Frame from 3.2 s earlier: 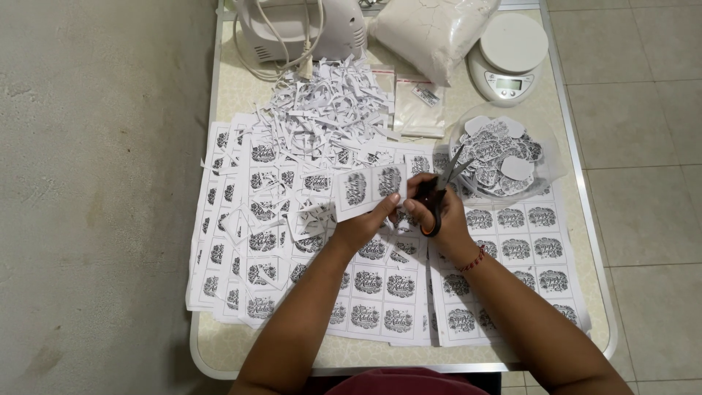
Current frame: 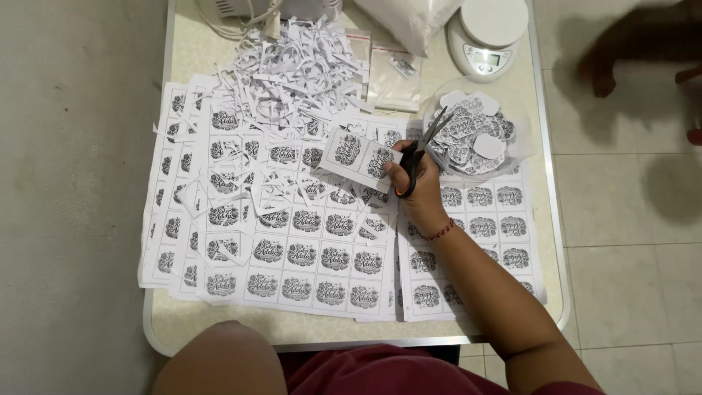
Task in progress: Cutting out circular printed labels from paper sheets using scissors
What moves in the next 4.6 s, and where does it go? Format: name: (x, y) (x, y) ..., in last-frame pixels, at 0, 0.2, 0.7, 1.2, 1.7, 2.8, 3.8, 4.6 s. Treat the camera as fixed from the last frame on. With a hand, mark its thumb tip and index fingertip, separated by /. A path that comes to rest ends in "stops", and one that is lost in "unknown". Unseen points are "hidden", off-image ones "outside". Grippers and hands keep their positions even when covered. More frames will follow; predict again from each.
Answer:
black-handled scissors: (417, 154) (420, 153) (427, 156) (433, 165) (420, 171) (383, 194) stops
printed paper label: (349, 151) (352, 152) (358, 159) (361, 168) (340, 136) (351, 147) (347, 145) (356, 154)
printed paper label: (381, 165) (383, 164) (389, 169) (394, 175) (374, 123) (388, 136) (383, 132) (395, 144)
right hand: (384, 162)/(393, 150) (387, 163)/(395, 151) (391, 168)/(401, 155) (400, 172)/(408, 158) (399, 181)/(388, 166) (367, 215)/(371, 218) (366, 211)/(372, 216) (362, 207)/(373, 215)

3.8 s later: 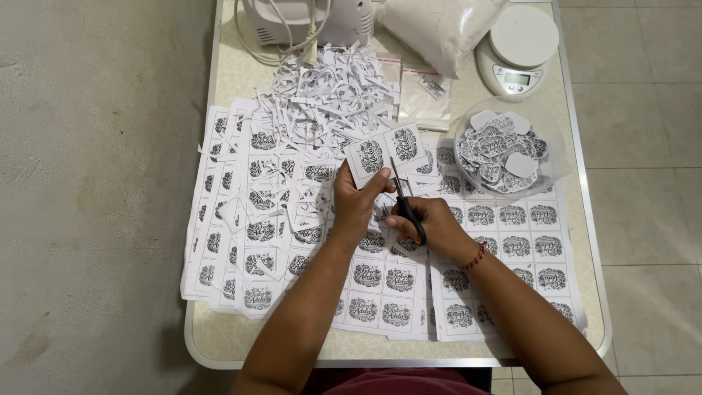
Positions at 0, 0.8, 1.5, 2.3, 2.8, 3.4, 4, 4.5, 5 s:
printed paper label: (371, 157) (379, 165) (382, 167) (381, 165) (393, 167) (389, 177) (376, 169) stops
printed paper label: (405, 145) (417, 156) (418, 161) (428, 161) stops
left hand: (387, 171)/(375, 165) (387, 171)/(385, 176) (390, 175)/(388, 180) (386, 170)/(384, 176) (388, 172)/(393, 187) (393, 178)/(385, 174) (375, 165)/(375, 178) (382, 170)/(376, 180) (387, 173)/(382, 177)
right hand: (388, 220)/(394, 225) (384, 216)/(395, 224) (386, 216)/(395, 221) (391, 207)/(396, 216) (391, 209)/(395, 215) (395, 208)/(400, 213) (393, 219)/(395, 209) (394, 230)/(399, 229) (394, 229)/(401, 231)

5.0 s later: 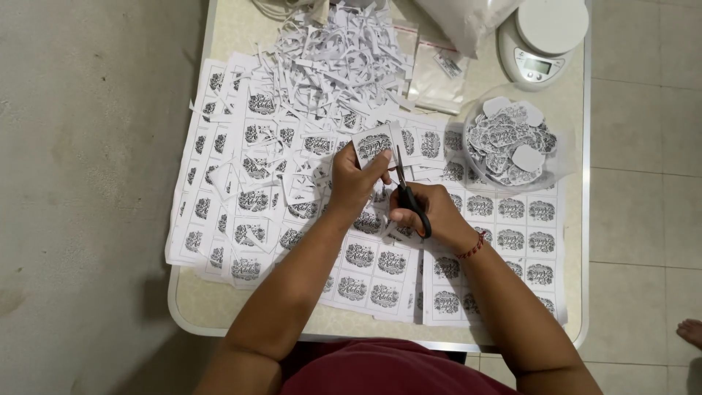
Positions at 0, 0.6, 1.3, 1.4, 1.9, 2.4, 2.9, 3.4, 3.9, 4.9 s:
black-handled scissors: (405, 193) (403, 193) (403, 190) (402, 188) (404, 186) (406, 186) (409, 187) (397, 210) (428, 167) (405, 187)
printed paper label: (375, 145) (370, 145) (379, 151) (376, 151) (382, 153) (382, 155) (384, 158) (371, 171) (377, 137) (371, 139)
left hand: (386, 153)/(381, 157) (380, 150)/(376, 154) (388, 155)/(385, 159) (389, 154)/(386, 158) (393, 157)/(391, 159) (394, 158)/(390, 161) (397, 157)/(402, 147) (378, 177)/(389, 174) (382, 145)/(379, 132) (388, 147)/(372, 122)
right hand: (388, 212)/(394, 214) (385, 211)/(394, 212) (386, 208)/(394, 210) (385, 207)/(394, 209) (384, 204)/(393, 205) (384, 200)/(393, 204) (384, 207)/(394, 182) (378, 235)/(392, 183) (412, 193)/(405, 167) (393, 209)/(395, 207)

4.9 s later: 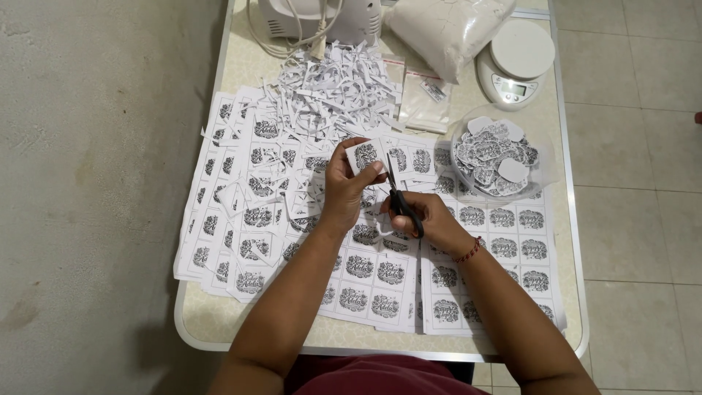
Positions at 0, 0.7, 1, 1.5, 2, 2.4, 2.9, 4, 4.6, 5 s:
black-handled scissors: (397, 199) (394, 197) (394, 196) (397, 195) (397, 194) (397, 192) (423, 180) (439, 169) (411, 186) (401, 197)
printed paper label: (365, 158) (363, 156) (364, 154) (371, 165) (372, 166) (369, 164) (357, 151) (401, 179) (370, 161) (372, 162)
left hand: (380, 164)/(366, 143) (376, 162)/(364, 142) (374, 161)/(365, 146) (381, 161)/(377, 166) (383, 163)/(380, 168) (377, 161)/(376, 166) (364, 159)/(365, 155) (399, 180)/(400, 171) (383, 159)/(376, 153) (380, 163)/(370, 149)
right hand: (387, 219)/(389, 218) (383, 218)/(385, 214) (384, 219)/(385, 212) (386, 218)/(386, 211) (388, 216)/(387, 210) (387, 215)/(387, 208) (402, 203)/(404, 182) (407, 184)/(420, 171) (394, 205)/(393, 196) (388, 216)/(387, 207)

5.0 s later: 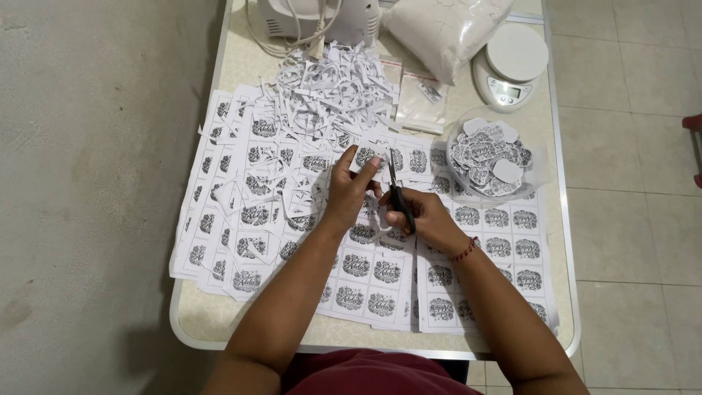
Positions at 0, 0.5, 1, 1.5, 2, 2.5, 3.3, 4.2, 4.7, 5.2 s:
left hand: (376, 161)/(367, 147) (381, 162)/(376, 158) (384, 163)/(381, 160) (382, 163)/(378, 160) (381, 162)/(376, 159) (378, 160)/(373, 158) (373, 156)/(368, 158) (376, 158)/(375, 164) stops

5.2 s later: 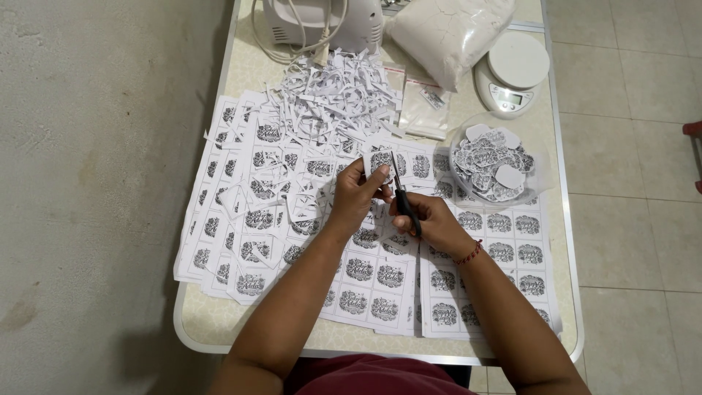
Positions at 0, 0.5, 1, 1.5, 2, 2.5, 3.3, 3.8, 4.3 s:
left hand: (386, 167)/(383, 174) (380, 166)/(381, 172) (392, 173)/(391, 181) (389, 170)/(387, 179) (383, 165)/(381, 172) (375, 160)/(374, 168) (371, 156)/(373, 169) (387, 169)/(382, 179) (389, 172)/(385, 181)

